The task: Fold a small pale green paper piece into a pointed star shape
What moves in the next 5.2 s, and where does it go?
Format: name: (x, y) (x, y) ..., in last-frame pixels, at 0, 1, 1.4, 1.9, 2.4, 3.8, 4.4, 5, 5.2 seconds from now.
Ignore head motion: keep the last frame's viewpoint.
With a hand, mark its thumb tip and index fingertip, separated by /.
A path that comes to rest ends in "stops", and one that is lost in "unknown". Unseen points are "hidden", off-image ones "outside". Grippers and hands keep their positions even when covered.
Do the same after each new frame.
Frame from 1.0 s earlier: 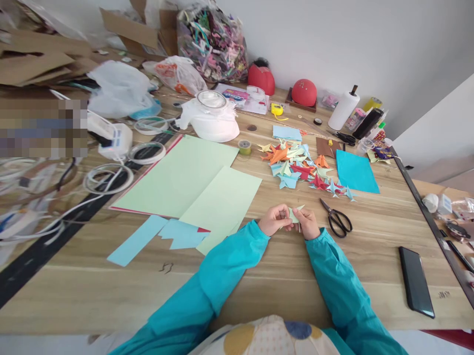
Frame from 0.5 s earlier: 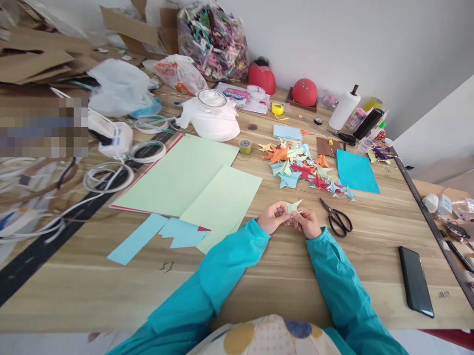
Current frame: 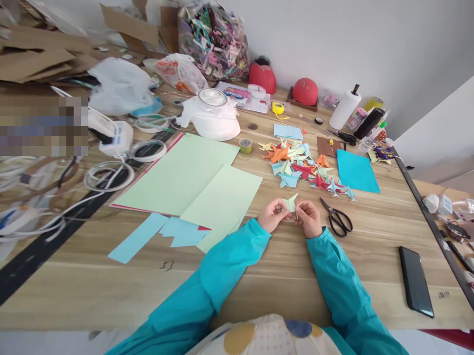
left hand: (293, 211)/(285, 210) (292, 209)/(288, 208) (289, 206)/(286, 203) (289, 207)/(289, 199) (291, 209)/(291, 206) stops
right hand: (297, 208)/(297, 207) (293, 211)/(295, 210) (290, 216)/(292, 214) (291, 212)/(292, 211) (292, 213)/(292, 211) (292, 211)/(295, 211) stops

